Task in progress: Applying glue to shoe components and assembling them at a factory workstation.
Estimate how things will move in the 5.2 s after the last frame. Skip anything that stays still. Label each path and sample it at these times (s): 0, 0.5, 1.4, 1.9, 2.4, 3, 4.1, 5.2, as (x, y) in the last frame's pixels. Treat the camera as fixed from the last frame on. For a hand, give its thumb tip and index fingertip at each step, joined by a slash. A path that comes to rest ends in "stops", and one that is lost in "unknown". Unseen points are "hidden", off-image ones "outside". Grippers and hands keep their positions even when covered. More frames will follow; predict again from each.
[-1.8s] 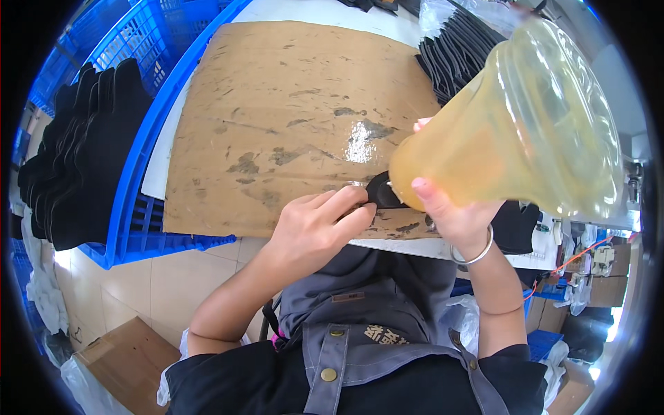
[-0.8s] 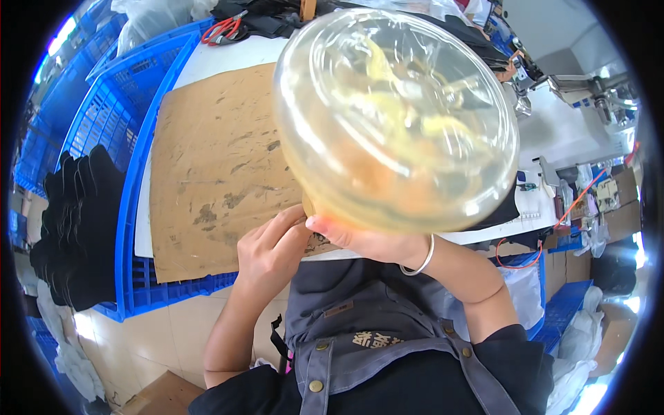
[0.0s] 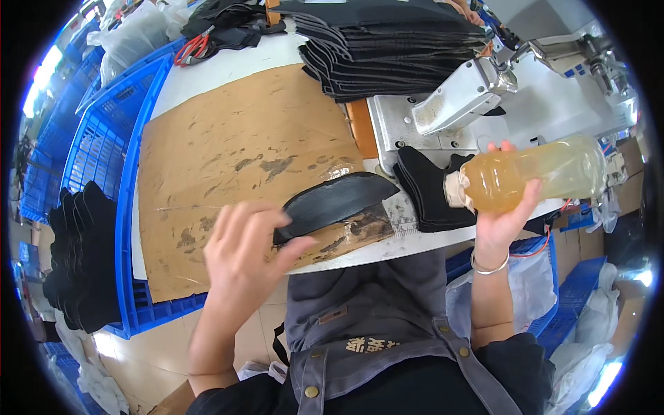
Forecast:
clear plastic glue bottle: (529, 176) (513, 193) (462, 184) (481, 184) (364, 107) (391, 94) (517, 140) (503, 184)
curved black shoe piece: (337, 201) (359, 187) (182, 137) (172, 140) stops
curved black shoe piece: hidden hidden (326, 204) (326, 204) (326, 204) (326, 204) (326, 204) (359, 191)
left hand: (304, 241)/(279, 219) (352, 202)/(348, 180) (190, 148)/(183, 147) (196, 155)/(176, 129) (280, 254)/(279, 238) (283, 256)/(280, 238) (275, 254)/(261, 249) (370, 205)/(366, 172)
right hand: (542, 182)/(518, 144) (530, 211)/(500, 160) (479, 224)/(428, 159) (489, 229)/(449, 153) (283, 225)/(300, 129) (313, 197)/(332, 117) (461, 164)/(489, 127) (511, 202)/(483, 157)

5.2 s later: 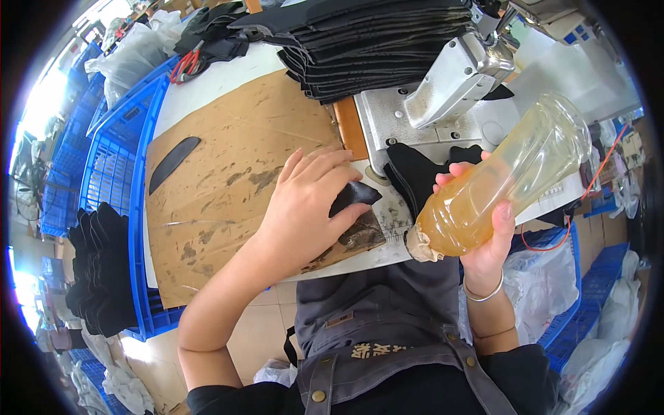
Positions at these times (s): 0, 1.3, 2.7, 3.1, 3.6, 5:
clear plastic glue bottle: (503, 182) (448, 180) (473, 187) (467, 190) (463, 195) (457, 196)
curved black shoe piece: (172, 162) (172, 162) (172, 162) (172, 162) (172, 162) (183, 150)
curved black shoe piece: (348, 197) (258, 177) (185, 180) (177, 185) (168, 182) (194, 166)
left hand: (358, 212)/(352, 178) (225, 159)/(225, 162) (191, 193)/(181, 190) (187, 188)/(174, 186) (172, 174)/(168, 179) (199, 170)/(185, 161)
right hand: (512, 204)/(481, 150) (479, 194)/(420, 153) (515, 217)/(452, 152) (504, 219)/(443, 153) (498, 223)/(438, 157) (489, 224)/(433, 166)

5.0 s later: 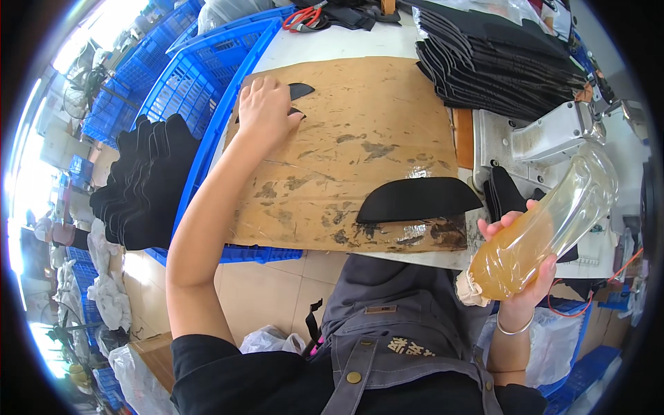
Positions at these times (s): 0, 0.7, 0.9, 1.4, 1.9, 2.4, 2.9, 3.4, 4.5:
clear plastic glue bottle: (542, 228) (543, 229) (543, 229) (545, 230) (542, 229) (550, 180) (413, 121) (439, 132) (417, 118)
curved black shoe piece: (295, 91) (287, 97) (253, 106) (272, 101) stops
curved black shoe piece: (294, 112) (294, 112) (294, 112) (255, 133) (263, 129) (282, 125) stops
left hand: (298, 118)/(286, 104) (290, 104)/(296, 88) (298, 109)/(307, 87) (306, 118)/(323, 95) (322, 104)/(325, 87) (356, 243)/(373, 224) (354, 234)/(360, 220) stops
right hand: (560, 258)/(528, 196) (559, 259)/(529, 198) (559, 259)/(529, 199) (559, 260)/(529, 199) (557, 258)/(527, 198) (523, 216)/(520, 141) (364, 205)/(396, 119) (392, 210)/(398, 144) (369, 193)/(411, 119)

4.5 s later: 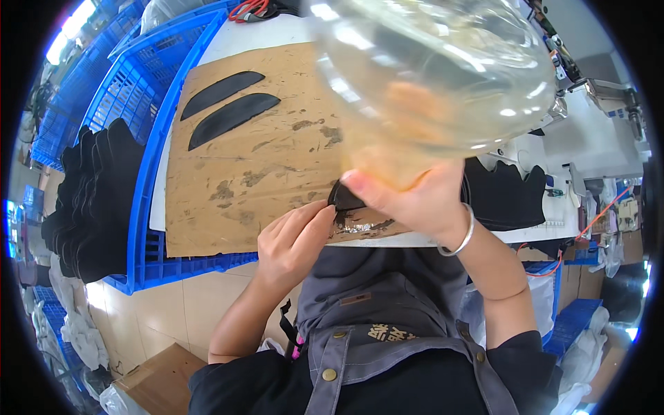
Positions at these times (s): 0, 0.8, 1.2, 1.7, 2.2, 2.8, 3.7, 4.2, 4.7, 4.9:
clear plastic glue bottle: (420, 88) (463, 113) (562, 164) (559, 223) (574, 230) (582, 217) stops
curved black shoe piece: (344, 197) (344, 197) (344, 197) (344, 197) (433, 174) (411, 189) (391, 190) (355, 159) (495, 162) (575, 152)
left hand: (325, 225)/(327, 209) (324, 221)/(330, 209) (328, 225)/(320, 214) (426, 208)/(431, 153) (421, 190)/(425, 157) (441, 165)/(432, 161) (420, 161)/(398, 157) (384, 116)/(348, 122) (522, 116)/(478, 113) (589, 90)/(555, 91)
right hand: (346, 178)/(388, 96) (362, 209)/(395, 114) (525, 170)/(544, 141) (578, 224)/(566, 197) (578, 226)/(575, 201) (592, 216)/(592, 196) (518, 220)/(515, 193) (416, 208)/(421, 193) (425, 205)/(425, 193) (426, 208)/(423, 196)

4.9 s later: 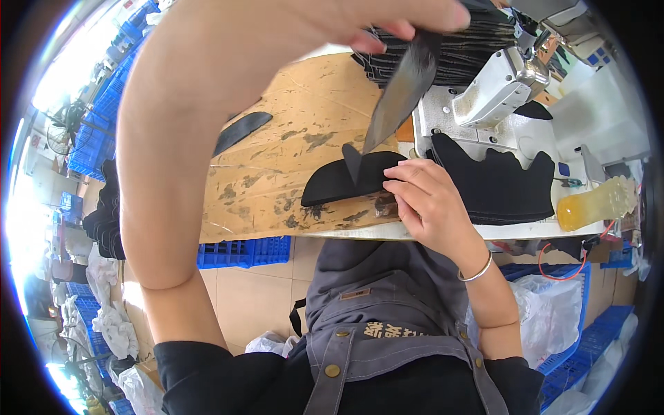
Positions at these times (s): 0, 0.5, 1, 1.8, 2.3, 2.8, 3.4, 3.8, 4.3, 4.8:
curved black shoe piece: (403, 91) (383, 89) (359, 139) (331, 185) (329, 181) (320, 181) (274, 186) (163, 167) (227, 185) (229, 181)
left hand: (463, 16)/(438, 43) (433, 11)/(395, 27) (360, 113)/(340, 123) (284, 183)/(273, 185) (271, 188)/(262, 191) (263, 187)/(255, 192) (224, 190)/(219, 195) (175, 163)/(166, 167) (248, 154)/(240, 159) (250, 156)/(238, 150)
right hand: (401, 201)/(394, 188) (410, 204)/(404, 189) (412, 212)/(409, 196) (394, 200)/(386, 179) (399, 200)/(384, 174) (394, 209)/(376, 179) (398, 211)/(377, 161) (400, 204)/(386, 157) (415, 202)/(404, 164) (446, 212)/(443, 181)

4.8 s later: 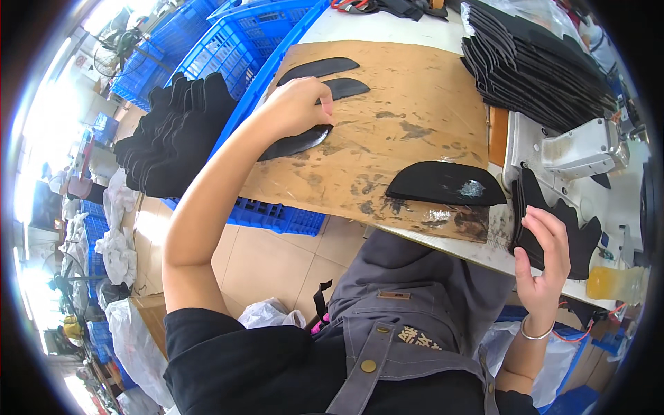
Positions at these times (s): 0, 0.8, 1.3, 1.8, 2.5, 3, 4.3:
clear plastic glue bottle: (615, 283) (615, 283) (627, 288) (497, 123) (430, 97) (443, 104) (462, 102)
left hand: (330, 123)/(317, 112) (384, 205)/(399, 185) (375, 198)/(382, 190) (383, 205)/(389, 192) (394, 208)/(392, 203) (396, 208)/(393, 205) (391, 210)/(395, 197)
right hand: (518, 248)/(529, 219) (611, 285)/(611, 260) (623, 311)/(632, 285) (517, 174)/(532, 95) (427, 171)/(450, 114) (489, 124)/(484, 95) (465, 161)/(487, 109)

